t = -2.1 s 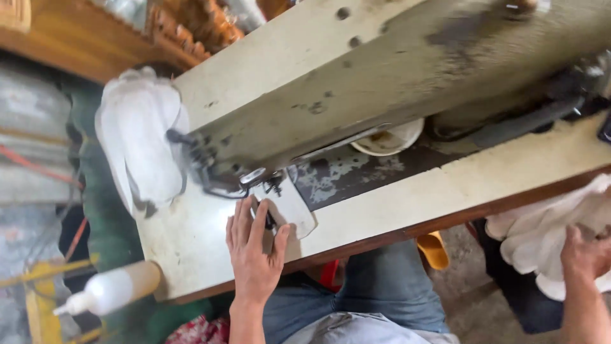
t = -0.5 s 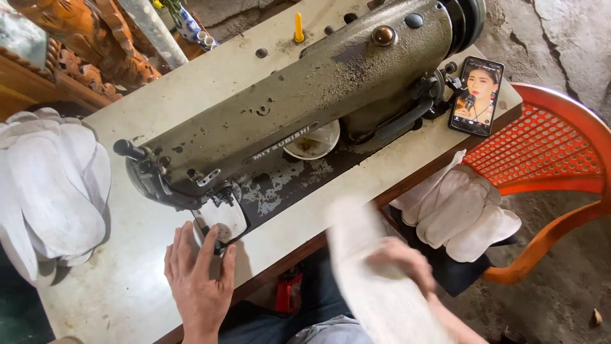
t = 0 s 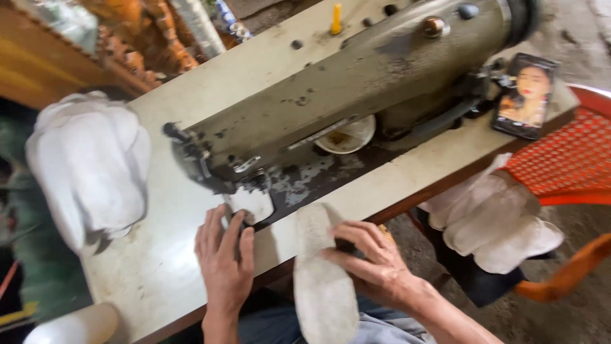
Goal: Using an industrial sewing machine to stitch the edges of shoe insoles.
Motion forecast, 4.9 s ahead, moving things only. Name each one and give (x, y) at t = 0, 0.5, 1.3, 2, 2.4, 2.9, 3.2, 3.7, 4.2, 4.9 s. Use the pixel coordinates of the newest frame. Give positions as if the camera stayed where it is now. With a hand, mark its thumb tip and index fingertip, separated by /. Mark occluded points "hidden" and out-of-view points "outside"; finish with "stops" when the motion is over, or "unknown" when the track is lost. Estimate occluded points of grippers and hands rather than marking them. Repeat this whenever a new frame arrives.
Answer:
white shoe insole: (250, 199) (245, 197) (220, 106) (220, 106) (220, 106) (220, 106) (220, 106) (218, 111) (91, 137) (99, 169)
speckled off-white shoe insole: (323, 277) (311, 283) (278, 260) (277, 255) (276, 249) (272, 243) (270, 237) (269, 234) (264, 228) (258, 217)
left hand: (249, 234)/(242, 213) (248, 225)/(239, 203) (230, 221)/(238, 203) (227, 209)/(230, 199) (214, 194)/(219, 180) (214, 159)/(212, 146) (211, 152)/(202, 137) (210, 133)/(201, 131) (68, 144)/(44, 134) (246, 230)/(233, 205)
right hand: (333, 267)/(324, 249) (313, 256)/(295, 250) (283, 233)/(270, 229) (283, 227)/(271, 227) (283, 224)/(271, 221) (283, 219)/(268, 214) (280, 224)/(270, 222) (284, 227)/(263, 218) (290, 231)/(262, 222) (303, 249)/(264, 230)

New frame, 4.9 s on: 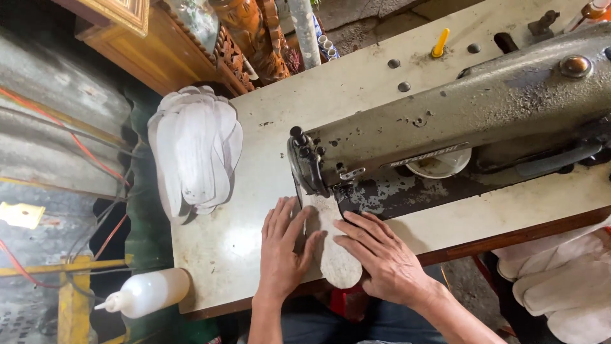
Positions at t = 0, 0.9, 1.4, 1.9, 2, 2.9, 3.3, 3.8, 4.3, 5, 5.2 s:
speckled off-white shoe insole: (330, 225) (323, 216) (322, 208) (329, 208) (331, 208) (331, 205) (327, 209) (327, 207) (322, 206) (321, 200) (322, 201)
left hand: (317, 234)/(309, 208) (320, 237)/(309, 209) (330, 247)/(316, 210) (328, 245)/(313, 207) (330, 249)/(314, 208) (318, 230)/(303, 196) (320, 227)/(305, 197) (324, 220)/(314, 200) (322, 220)/(309, 198) (318, 214)/(306, 203) (316, 216)/(305, 200)
right hand: (368, 266)/(336, 238) (355, 250)/(333, 232) (348, 249)/(339, 227) (353, 250)/(344, 226) (358, 249)/(348, 228) (349, 235)/(353, 221) (342, 239)/(345, 216) (340, 242)/(342, 215) (344, 241)/(346, 214) (337, 244)/(341, 213) (337, 244)/(340, 214)

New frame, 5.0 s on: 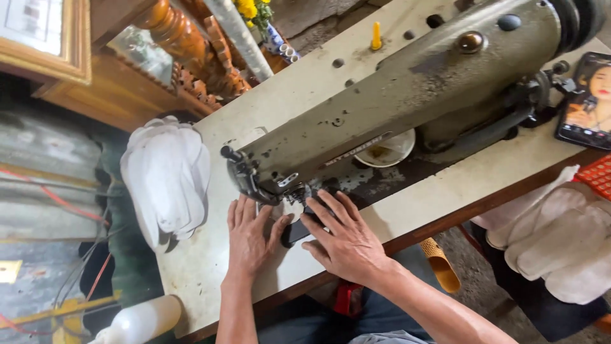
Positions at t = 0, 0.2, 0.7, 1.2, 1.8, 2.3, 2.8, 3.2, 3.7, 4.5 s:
speckled off-white shoe insole: (284, 205) (285, 206) (282, 208) (251, 215) (255, 230) (261, 237) (266, 241) (271, 242) (277, 241) (284, 242)
left hand: (285, 219)/(274, 210) (284, 221)/(273, 207) (285, 229)/(270, 205) (294, 240)/(270, 219) (299, 241)/(277, 225) (303, 243)/(283, 225) (310, 244)/(287, 225) (291, 253)/(268, 240) (299, 265)/(277, 249) (312, 268)/(285, 249)
right hand: (303, 245)/(302, 215) (302, 245)/(301, 216) (301, 247)/(297, 214) (439, 216)/(426, 198) outside outside (571, 144)/(568, 126) (562, 153)/(560, 140) outside outside

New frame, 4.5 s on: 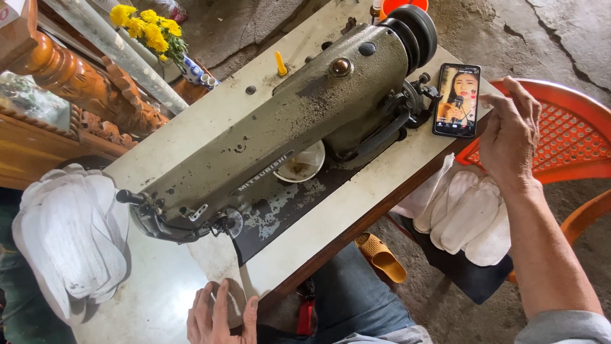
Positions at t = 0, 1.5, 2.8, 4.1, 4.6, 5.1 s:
speckled off-white shoe insole: (221, 277) (261, 298) (270, 299) (270, 297) (270, 297) (262, 288)
plastic squeeze bottle: outside outside (153, 324) (188, 270) (189, 270) (164, 305)
left hand: (255, 296)/(225, 283) (250, 327)/(245, 295) (184, 325)/(124, 322) (193, 286)/(178, 254) (196, 289)/(179, 256) (189, 311)/(135, 305)
right hand: (500, 114)/(482, 98) (272, 282)/(253, 274) (284, 286)/(261, 272) (283, 286)/(260, 269) (278, 286)/(259, 269) (276, 267)/(255, 263)

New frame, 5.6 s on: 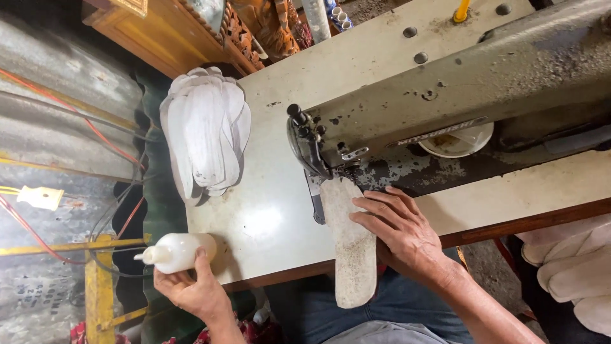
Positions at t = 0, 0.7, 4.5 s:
left hand: (199, 251)/(161, 263) (238, 275)/(210, 276) (318, 235)/(338, 199)

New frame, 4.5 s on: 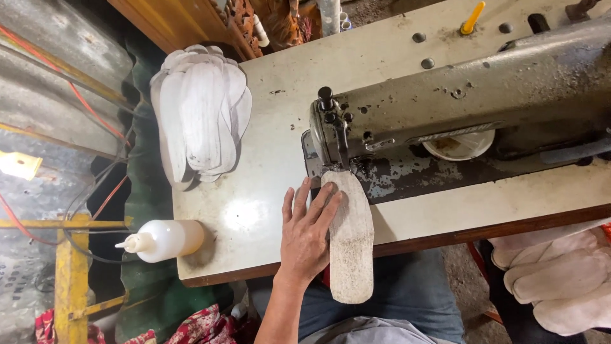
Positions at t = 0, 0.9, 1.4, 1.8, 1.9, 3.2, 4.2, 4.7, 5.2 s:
speckled off-white shoe insole: (350, 235) (346, 235) (343, 231) (342, 226) (340, 220) (343, 204) (344, 194) (342, 186) (341, 184)
left hand: (318, 228)/(344, 193) (315, 231)/(345, 194) (349, 234)/(338, 192) (330, 223)/(336, 201) (321, 228)/(333, 212) (357, 267)/(344, 233) (349, 242)/(335, 205) (343, 231)/(333, 192) (334, 206)/(323, 177)

